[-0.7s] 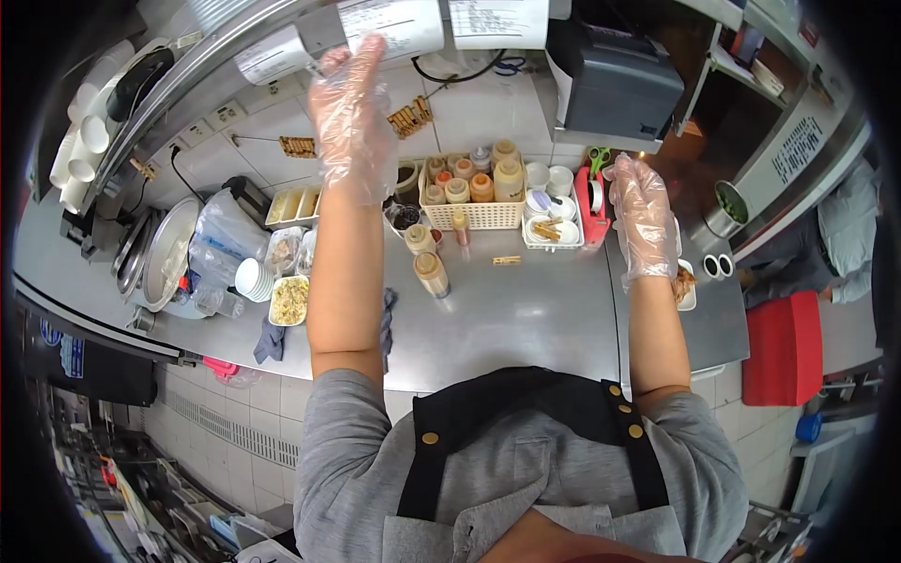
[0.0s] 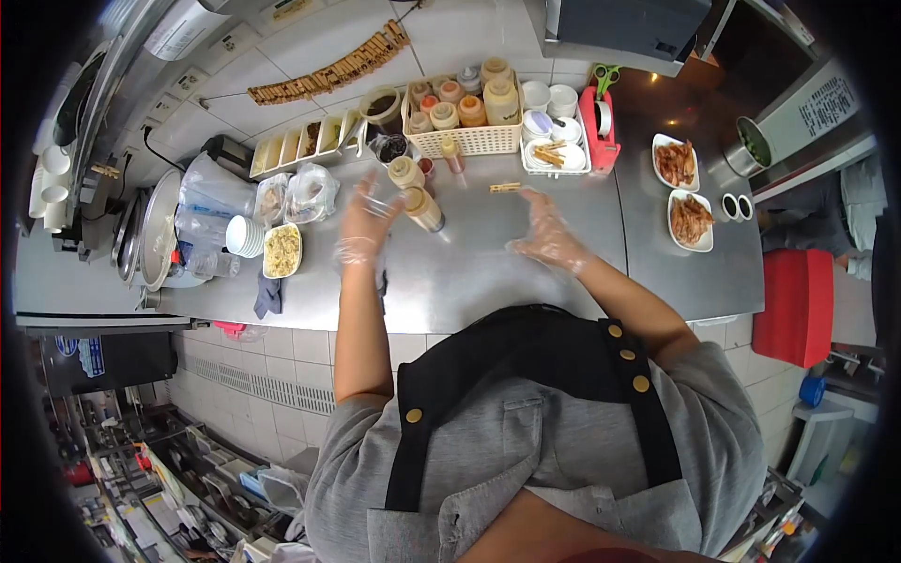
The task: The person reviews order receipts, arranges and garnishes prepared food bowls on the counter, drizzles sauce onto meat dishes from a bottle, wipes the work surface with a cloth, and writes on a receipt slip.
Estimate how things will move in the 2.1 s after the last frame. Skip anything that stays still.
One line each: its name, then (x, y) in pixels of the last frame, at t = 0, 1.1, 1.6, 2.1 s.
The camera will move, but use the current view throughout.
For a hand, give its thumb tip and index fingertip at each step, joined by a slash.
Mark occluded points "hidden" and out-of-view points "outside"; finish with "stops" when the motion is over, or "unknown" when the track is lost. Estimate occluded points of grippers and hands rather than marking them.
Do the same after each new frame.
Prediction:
tan sauce squeeze bottle: (424, 210) (496, 146) (505, 147) (505, 147)
pale yellow sauce squeeze bottle: (407, 175) (431, 166) (474, 140) (484, 146)
left hand: (400, 198)/(368, 167) (449, 179)/(433, 152) (490, 154)/(471, 126) (441, 181)/(426, 166)
right hand: (516, 233)/(528, 190) (482, 162)/(496, 134) (519, 201)/(515, 189) (562, 159)/(564, 146)

